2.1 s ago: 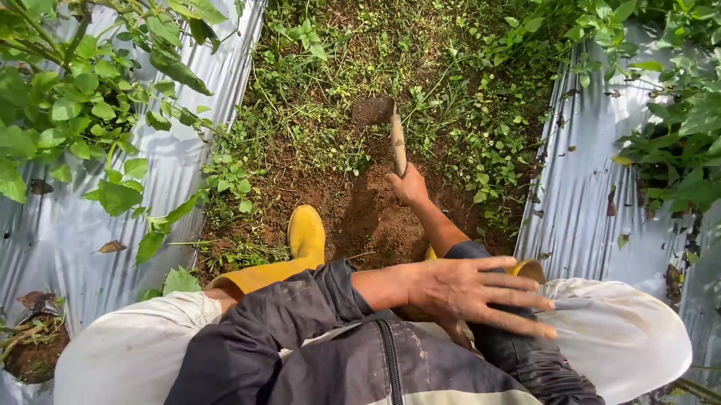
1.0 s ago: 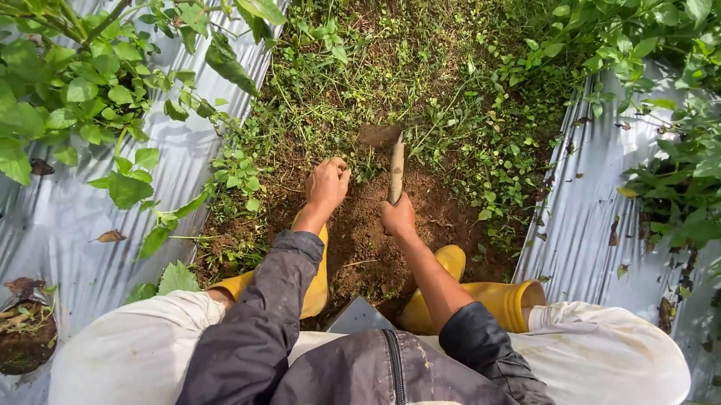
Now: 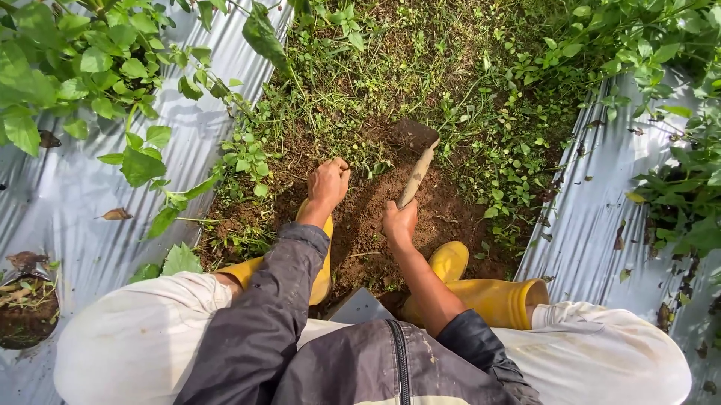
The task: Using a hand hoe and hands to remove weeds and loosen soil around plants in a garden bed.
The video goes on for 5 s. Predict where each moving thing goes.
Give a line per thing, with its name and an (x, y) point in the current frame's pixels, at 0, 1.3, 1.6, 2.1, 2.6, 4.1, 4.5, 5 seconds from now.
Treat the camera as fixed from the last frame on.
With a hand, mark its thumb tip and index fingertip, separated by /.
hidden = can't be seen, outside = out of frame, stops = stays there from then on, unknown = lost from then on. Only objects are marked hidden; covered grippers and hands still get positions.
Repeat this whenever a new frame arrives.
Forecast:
hand hoe with wooden handle: (425, 160) (392, 160) (384, 170) (390, 178) (396, 182) (379, 143) (384, 139) (419, 128)
left hand: (344, 169)/(344, 168) (346, 174)/(346, 172) (347, 177)/(346, 164) (352, 183)/(356, 180) (347, 182)/(349, 181) (334, 183)/(331, 176) stops
right hand: (387, 206)/(398, 203) (377, 209)/(383, 204) (369, 223)/(375, 218) (371, 234)/(380, 227) (372, 236)/(381, 230) (368, 195)/(375, 191) (372, 191)/(379, 187) (380, 172)/(388, 171)

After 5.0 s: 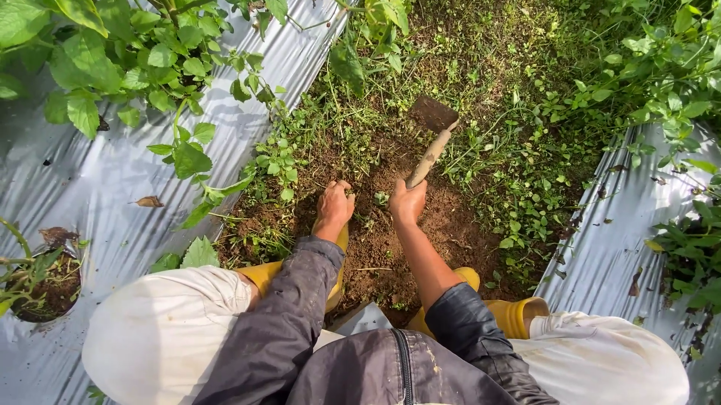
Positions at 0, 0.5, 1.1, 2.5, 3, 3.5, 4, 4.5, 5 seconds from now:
hand hoe with wooden handle: (437, 142) (387, 139) (384, 149) (367, 184) (399, 156) (397, 157) (377, 204) (393, 184) (385, 190)
left hand: (349, 194)/(348, 188) (350, 195)/(351, 188) (342, 180)/(341, 171) (336, 177)/(329, 162) (349, 186)/(350, 181) (351, 187)/(352, 181) (349, 183)/(350, 173) (362, 202)/(360, 198) (357, 201)/(355, 196)
right hand: (397, 183)/(404, 182) (382, 186)/(386, 183) (370, 198)/(373, 196) (356, 238)/(367, 226) (385, 204)/(389, 201) (381, 204)/(384, 203) (363, 257)/(372, 250) (382, 232)/(385, 228) (371, 237)/(377, 231)

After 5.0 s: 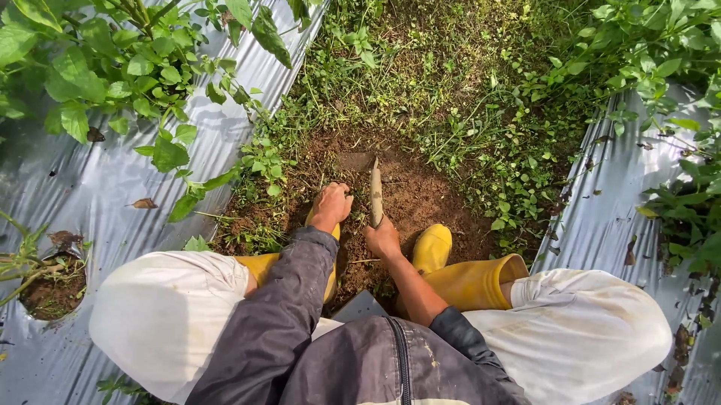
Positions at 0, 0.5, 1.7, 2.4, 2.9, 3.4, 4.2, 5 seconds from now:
hand hoe with wooden handle: (375, 181) (377, 180) (380, 161) (394, 137) (351, 153) (364, 139) (341, 196) (374, 176)
left hand: (349, 195)/(347, 190) (352, 198)/(349, 190) (327, 189)/(326, 181) (321, 191)/(320, 187) (319, 194)/(313, 189) (323, 194)/(319, 193) (318, 195)/(315, 193) (327, 200)/(328, 202)
right hand: (365, 228)/(371, 222) (361, 226)/(369, 223) (372, 213)/(377, 209) (369, 187)/(373, 183) (357, 203)/(360, 199) (361, 191)/(365, 186) (350, 245)/(355, 239) (365, 228)/(368, 223)

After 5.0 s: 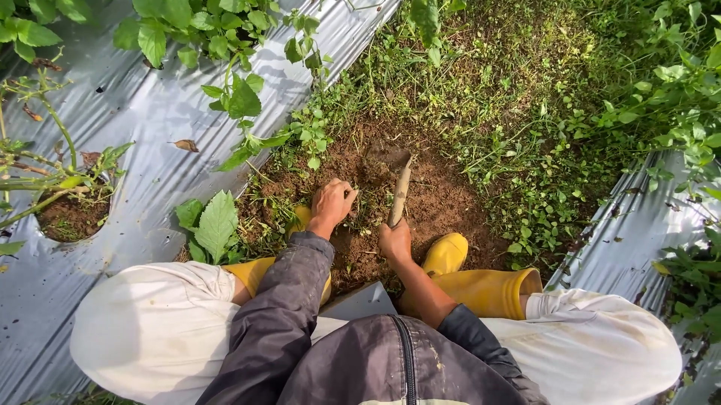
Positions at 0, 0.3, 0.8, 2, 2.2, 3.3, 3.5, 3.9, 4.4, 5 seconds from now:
hand hoe with wooden handle: (402, 179) (388, 173) (409, 132) (391, 156) (375, 154) (387, 142) (389, 147) (394, 132) (371, 135) (400, 132)
leafy green weed clump: (312, 132) (312, 132) (312, 132) (312, 132) (312, 132) (313, 80) (287, 136) (265, 155) (270, 156) (272, 159)
left hand: (351, 191)/(351, 194) (350, 193)/(349, 179) (350, 199)/(348, 184) (321, 173)/(316, 171) (316, 173)/(309, 167) (340, 109)/(339, 92) (326, 112)/(317, 107) (316, 127)/(316, 122) (318, 135)/(319, 134) (320, 140)/(322, 138)
right hand: (382, 227)/(386, 223) (370, 227)/(377, 221) (384, 179)/(390, 178) (360, 202)/(364, 202) (360, 202)/(366, 198) (360, 182)/(364, 184) (360, 187)/(364, 188) (361, 168)/(365, 169) (341, 176)/(348, 175) (352, 162)/(356, 163)

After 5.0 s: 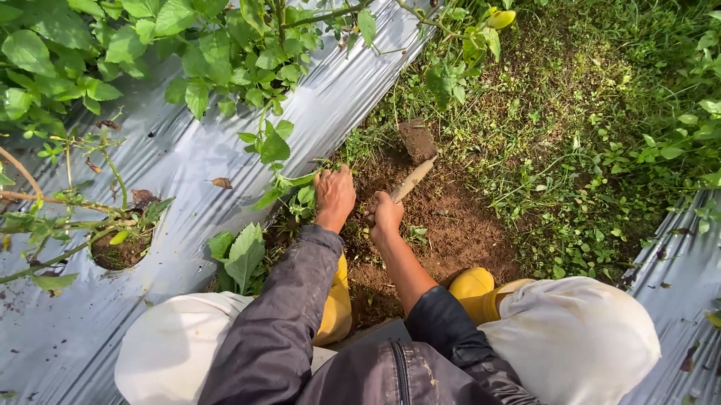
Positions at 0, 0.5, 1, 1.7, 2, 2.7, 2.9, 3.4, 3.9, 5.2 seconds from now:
hand hoe with wooden handle: (420, 168) (385, 167) (396, 172) (443, 156) (406, 165) (434, 156) (465, 146) (424, 152) (445, 145) (423, 155)
leafy green weed clump: (300, 197) (302, 193) (304, 194) (321, 184) (321, 185) (320, 183) (319, 182) (319, 182) (320, 175) (306, 206)
left hand: (344, 177)/(345, 175) (344, 181)/(346, 179) (345, 185)/(349, 184) (356, 213)/(353, 209) (355, 209)/(356, 206) (355, 204)/(356, 202) (353, 203)/(356, 202) (356, 197)/(357, 191) (339, 187)/(341, 180) (336, 186)/(319, 164)
right hand: (374, 198)/(378, 198) (361, 216)/(366, 214) (370, 218)/(375, 217) (402, 196)/(407, 195) (390, 215)/(392, 214) (400, 197)/(408, 195) (408, 179)/(418, 180) (390, 199)/(395, 196) (404, 195)/(423, 189) (384, 209)/(394, 203)

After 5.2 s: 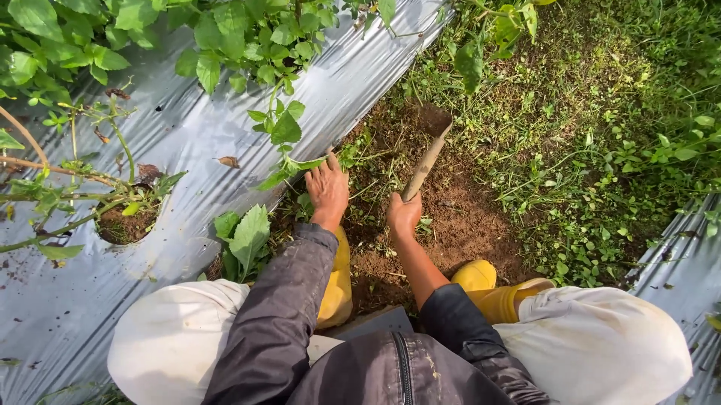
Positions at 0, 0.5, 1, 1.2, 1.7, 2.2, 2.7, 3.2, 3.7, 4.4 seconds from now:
hand hoe with wooden handle: (434, 147) (413, 165) (406, 163) (414, 157) (386, 167) (373, 172) (375, 184) (374, 178) (369, 180) (437, 154)
left hand: (344, 175)/(328, 152) (338, 170)/(333, 170) (335, 173)/(335, 178) (335, 174)/(335, 178) (336, 176)/(335, 179) (338, 181)/(335, 180) (339, 201)/(337, 189) (337, 206)/(339, 197) (341, 212)/(342, 203) (347, 212)/(351, 205)
right hand: (391, 200)/(401, 194) (381, 218)/(394, 211) (372, 214)/(384, 203) (376, 212)/(383, 206) (370, 218)/(374, 216) (361, 227)/(367, 224) (373, 239)/(376, 238) (370, 236)/(373, 234) (370, 231)/(374, 230) (395, 198)/(405, 196)

